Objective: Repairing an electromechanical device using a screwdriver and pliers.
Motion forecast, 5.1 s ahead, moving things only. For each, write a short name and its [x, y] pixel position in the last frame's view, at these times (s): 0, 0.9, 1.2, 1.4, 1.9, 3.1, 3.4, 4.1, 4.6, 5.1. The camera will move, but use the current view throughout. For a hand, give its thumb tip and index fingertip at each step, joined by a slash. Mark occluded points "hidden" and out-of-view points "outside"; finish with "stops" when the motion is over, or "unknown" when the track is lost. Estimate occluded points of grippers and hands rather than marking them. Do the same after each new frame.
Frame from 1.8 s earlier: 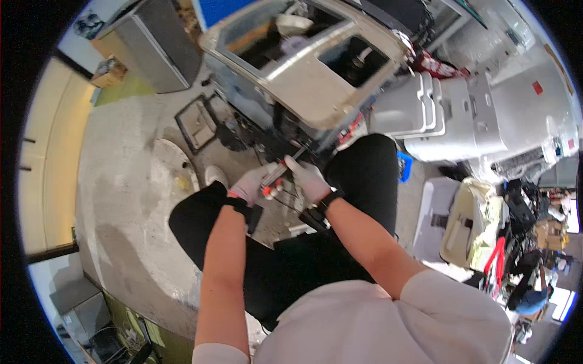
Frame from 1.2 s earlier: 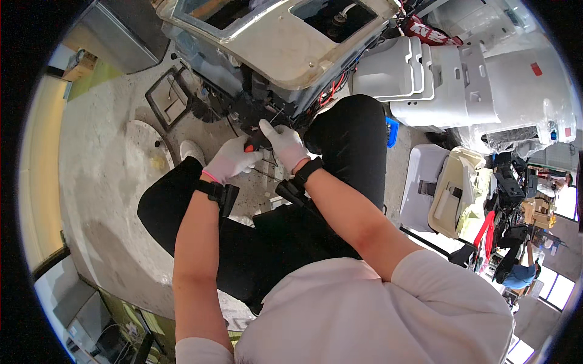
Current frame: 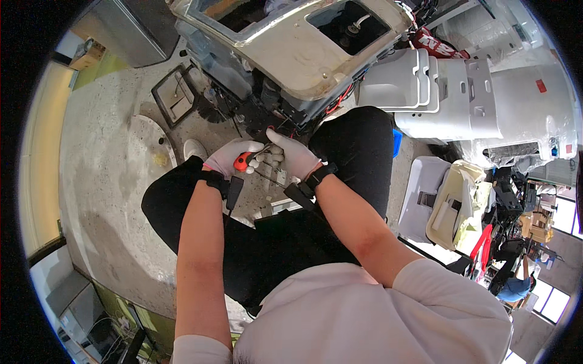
red and black folding hex key set: [253, 157] [257, 144] [254, 157] [266, 151] [259, 155] [259, 150] [266, 150] [261, 151] [263, 154] [263, 144]
left hand: [260, 143]/[261, 149] [266, 157]/[259, 151] [264, 148]/[265, 155] [274, 167]/[261, 152] [268, 152]/[269, 157] [268, 156]/[268, 155] [274, 161]/[262, 149] [274, 158]/[271, 156] [275, 147]/[268, 155] [265, 156]/[254, 139]
right hand: [271, 132]/[265, 143] [269, 132]/[266, 136] [279, 133]/[265, 136] [264, 131]/[269, 142] [276, 131]/[268, 144] [278, 129]/[268, 140] [267, 128]/[273, 141] [269, 129]/[263, 141] [269, 128]/[268, 142] [271, 129]/[278, 139]

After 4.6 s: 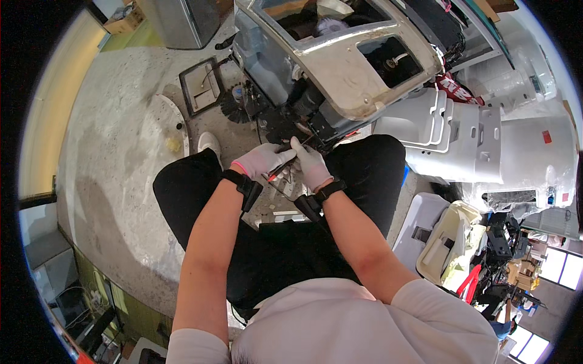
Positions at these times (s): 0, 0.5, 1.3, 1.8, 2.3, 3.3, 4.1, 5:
left hand: [298, 157]/[288, 164] [286, 164]/[277, 145] [294, 166]/[279, 146] [295, 162]/[289, 161] [293, 149]/[292, 152] [294, 162]/[281, 146] [296, 150]/[285, 162] [298, 159]/[284, 159]
right hand: [294, 138]/[290, 151] [295, 140]/[298, 151] [306, 137]/[297, 152] [295, 140]/[288, 145] [305, 138]/[291, 141] [299, 140]/[296, 151] [311, 136]/[300, 149] [308, 137]/[299, 139]

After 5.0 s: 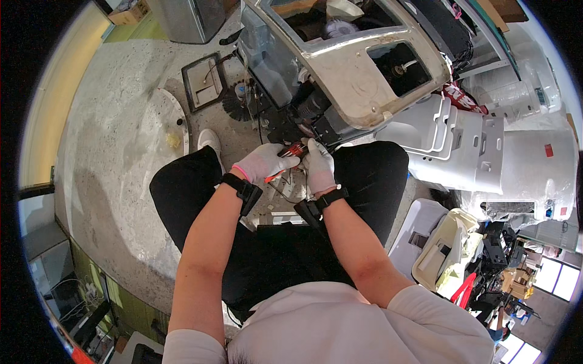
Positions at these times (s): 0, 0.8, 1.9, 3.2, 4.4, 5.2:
left hand: [299, 162]/[285, 161] [291, 153]/[288, 152] [291, 166]/[279, 151] [294, 152]/[290, 159] [294, 153]/[288, 163] [290, 147]/[289, 155]
right hand: [309, 140]/[300, 141] [303, 144]/[292, 151] [307, 140]/[295, 150] [310, 141]/[303, 144] [308, 141]/[300, 155] [305, 143]/[289, 156]

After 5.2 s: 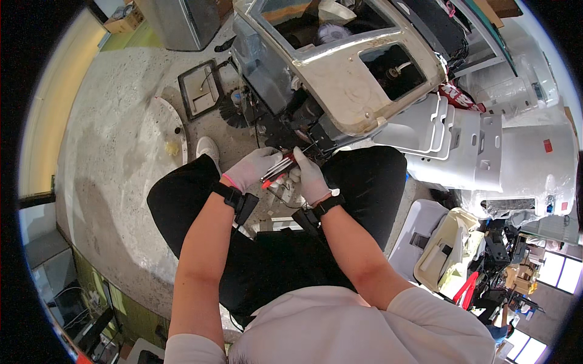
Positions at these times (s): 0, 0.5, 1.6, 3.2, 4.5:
left hand: [286, 154]/[286, 162] [289, 174]/[280, 164] [294, 165]/[289, 163] [291, 169]/[286, 165] [294, 160]/[293, 161]
right hand: [302, 149]/[287, 162] [300, 149]/[292, 162] [318, 143]/[309, 139] stops

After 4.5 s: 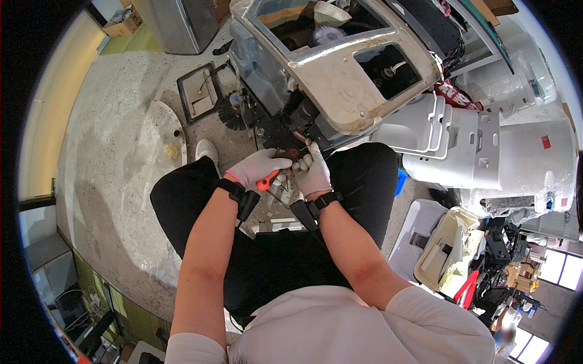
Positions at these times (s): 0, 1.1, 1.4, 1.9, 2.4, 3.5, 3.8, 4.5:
red and black folding hex key set: [279, 167] [282, 162] [281, 161] [269, 169] [283, 160] [288, 163] stops
left hand: [291, 161]/[290, 162] [296, 166]/[282, 156] [288, 169]/[283, 169] [277, 173]/[273, 173] [290, 165]/[286, 162] [295, 170]/[292, 167] [300, 173]/[293, 163] [297, 168]/[284, 158]

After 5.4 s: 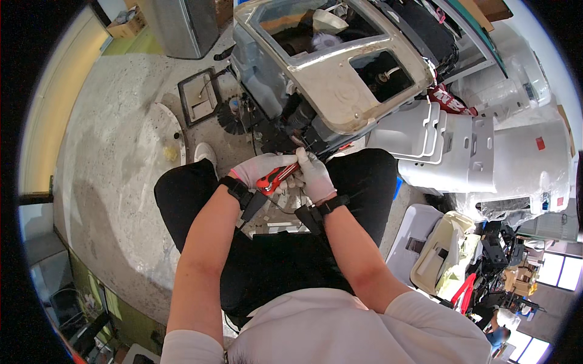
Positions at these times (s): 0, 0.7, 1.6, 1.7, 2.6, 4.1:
red and black folding hex key set: [277, 177] [284, 166] [279, 171] [277, 172] [278, 171] [279, 177]
left hand: [296, 156]/[295, 173] [285, 179]/[274, 148] [281, 154]/[286, 170] [279, 156]/[287, 172] [282, 152]/[285, 167] [289, 153]/[288, 161]
right hand: [298, 151]/[293, 159] [307, 144]/[303, 161] [307, 147]/[291, 149] [307, 147]/[289, 148] [304, 146]/[287, 152] [303, 146]/[294, 157]

